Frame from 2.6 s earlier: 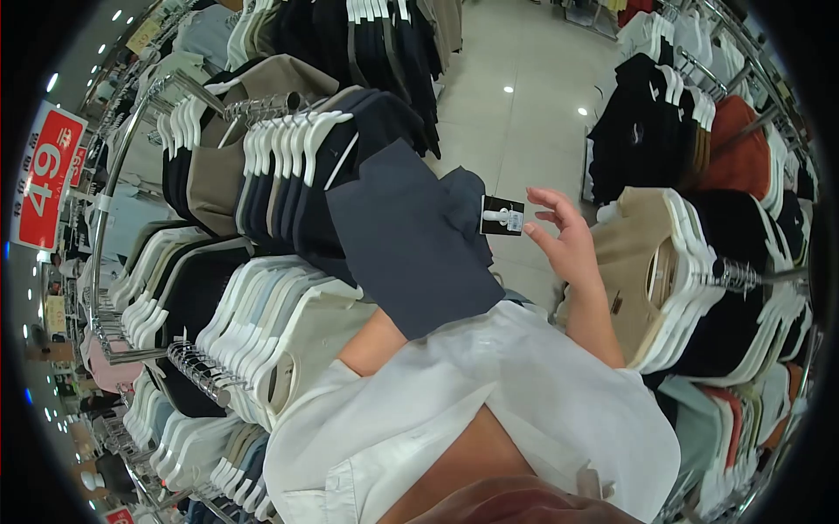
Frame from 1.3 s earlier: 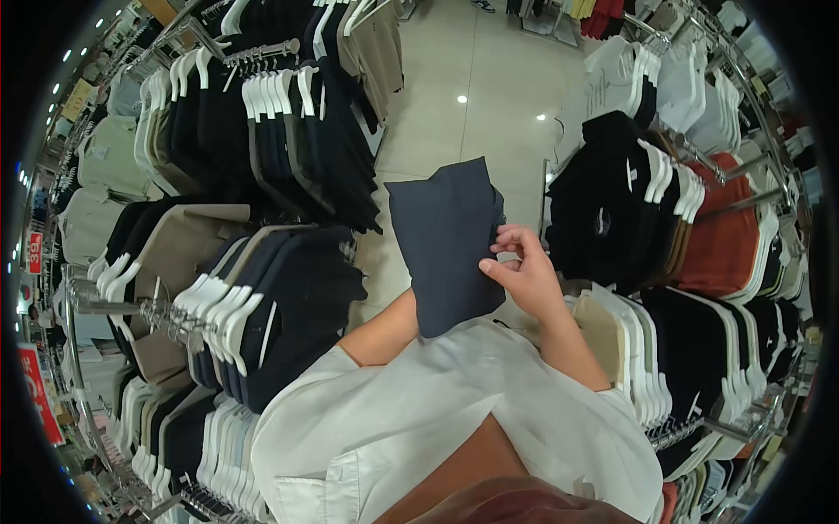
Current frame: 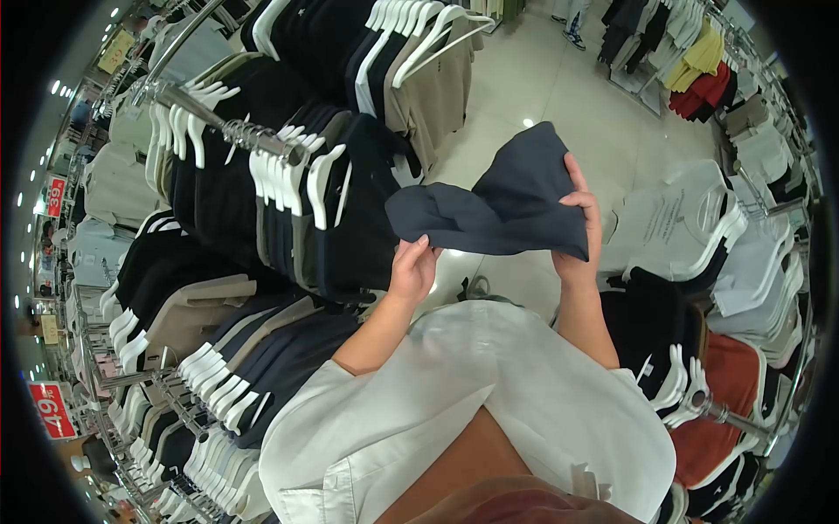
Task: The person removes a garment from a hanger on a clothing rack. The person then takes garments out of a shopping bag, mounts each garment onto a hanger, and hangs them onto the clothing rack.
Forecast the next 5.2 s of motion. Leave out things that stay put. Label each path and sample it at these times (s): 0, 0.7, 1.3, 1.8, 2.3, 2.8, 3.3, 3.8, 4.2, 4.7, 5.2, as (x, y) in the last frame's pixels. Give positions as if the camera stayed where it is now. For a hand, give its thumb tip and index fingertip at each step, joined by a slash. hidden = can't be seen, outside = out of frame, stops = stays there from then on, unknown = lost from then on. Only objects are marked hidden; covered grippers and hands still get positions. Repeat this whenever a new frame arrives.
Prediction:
dark gray T-shirt: (505, 210) (606, 149) (619, 90) (601, 43) (578, 24) (566, 40) (528, 61) (503, 71) (480, 68) (499, 53) (503, 51)
left hand: (423, 238)/(424, 206) (510, 159)/(497, 155) (563, 111)/(568, 100) (569, 70)/(573, 65) (532, 21)/(536, 18) (569, 45)/(530, 22) (501, 53)/(496, 51) (474, 65)/(481, 56) (450, 96)/(442, 104) (512, 60)/(478, 38) (455, 121)/(460, 141)
right hand: (557, 209)/(561, 203) (653, 156)/(646, 149) (663, 83)/(651, 72) (638, 33)/(627, 25) (606, 21)/(597, 18) (573, 22)/(561, 19) (561, 38)/(548, 31) (539, 80)/(523, 63) (501, 26)/(493, 31) (483, 34)/(474, 44) outside

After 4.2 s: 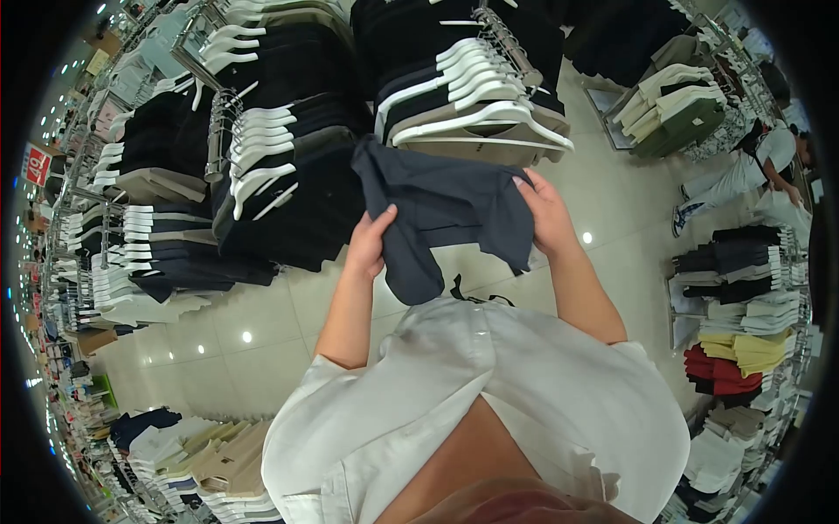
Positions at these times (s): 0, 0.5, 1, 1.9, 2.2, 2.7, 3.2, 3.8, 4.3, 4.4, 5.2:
dark gray T-shirt: (446, 203) (461, 211) (512, 200) (439, 185) (464, 173) (493, 168) (518, 186) (529, 208) (533, 197) (533, 197) (436, 207)
left hand: (391, 206)/(395, 201) (462, 232)/(451, 178) (421, 215)/(423, 229) (464, 203)/(456, 176) (476, 215)/(484, 194) (414, 192)/(422, 177) (454, 215)/(446, 196) (468, 213)/(472, 199) (436, 187)/(437, 189) (427, 182)/(428, 184) (417, 189)/(416, 186)
right hand: (513, 180)/(500, 177) (471, 175)/(457, 177) (562, 151)/(531, 139) (501, 194)/(490, 158) (492, 188)/(475, 159) (562, 137)/(543, 131) (558, 138)/(536, 135) (556, 153)/(539, 157) (583, 145)/(572, 144) (575, 147)/(563, 146) (508, 128)/(514, 106)

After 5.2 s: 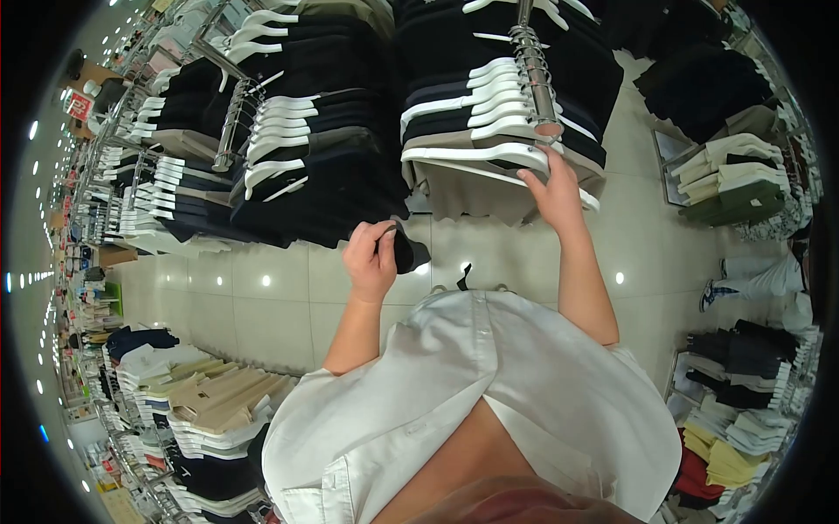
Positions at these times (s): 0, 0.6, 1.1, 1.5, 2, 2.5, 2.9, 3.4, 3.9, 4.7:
dark gray T-shirt: (405, 250) (397, 250) (407, 222) (442, 219) (479, 228) (466, 231) (444, 231) (458, 236) (442, 224) (490, 248)
white plastic hanger: (514, 155) (512, 179) (535, 219) (526, 218) (532, 235) (516, 257) (456, 192) (458, 193) (473, 200) (522, 199)
left hand: (390, 227)/(390, 224) (353, 194)/(352, 191) (378, 172)/(376, 166) (431, 176)/(431, 166) (462, 221)/(480, 182) (435, 219)/(456, 196) (396, 197)/(392, 174) (388, 203)/(400, 170) (412, 204)/(411, 178) (420, 219)/(412, 181)
right hand: (523, 172)/(538, 148) (538, 198)/(543, 181) (568, 239)/(574, 218) (535, 239)/(540, 218) (522, 246)/(524, 227) (530, 264)/(526, 235) (560, 254)/(554, 234) (572, 260)/(572, 236) (547, 254)/(554, 225) (568, 240)/(580, 220)

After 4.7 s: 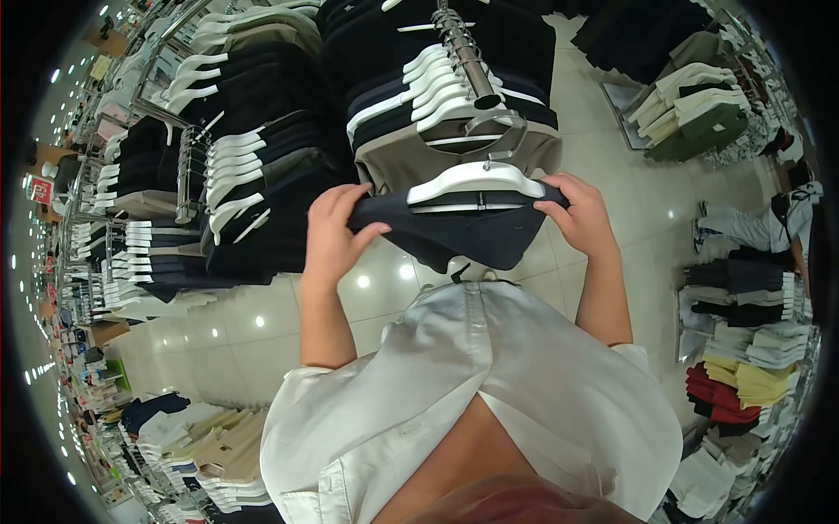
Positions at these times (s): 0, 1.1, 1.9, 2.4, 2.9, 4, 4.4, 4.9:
dark gray T-shirt: (459, 233) (475, 213) (493, 188) (491, 204) (479, 206) (472, 184) stops
white plastic hanger: (478, 177) (495, 149) (519, 100) (511, 143) (479, 142) (472, 132) (470, 135) (472, 139)
left hand: (384, 222)/(366, 186) (429, 188)/(417, 171) (438, 156)/(419, 137) (445, 190)/(428, 179) (437, 182)/(420, 173) (437, 170)/(413, 132) (439, 171)/(410, 132) (417, 181)/(386, 145)
right hand: (535, 206)/(542, 184) (550, 186)/(548, 160) (594, 140)/(591, 122) (574, 171)/(573, 152) (534, 165)/(535, 148) (529, 156)/(534, 121) (529, 156)/(535, 122) (532, 159)/(541, 124)

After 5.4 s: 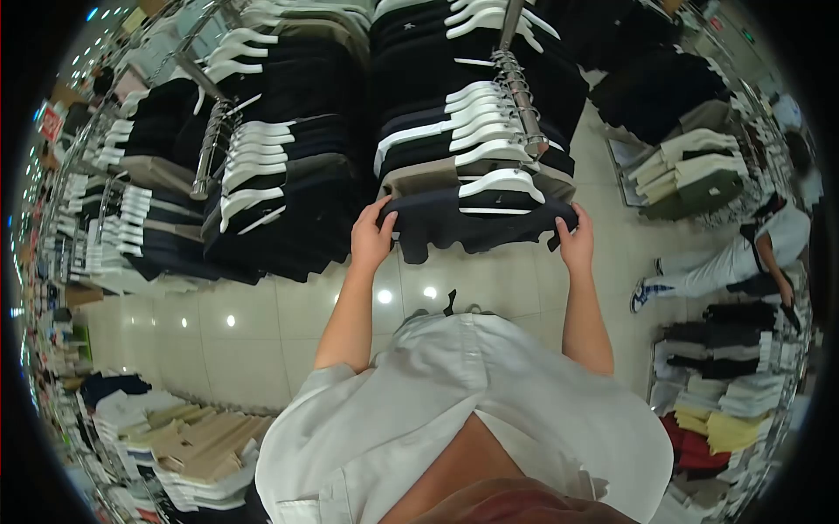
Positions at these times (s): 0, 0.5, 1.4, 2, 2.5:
left hand: (393, 214)/(389, 199) (373, 245)/(372, 242) (349, 255)/(348, 253) (343, 255)/(342, 257) (427, 232)/(417, 198)
right hand: (559, 220)/(576, 204) (550, 255)/(552, 254) (566, 257)/(561, 270) (580, 231)/(573, 228) (562, 196)/(564, 184)

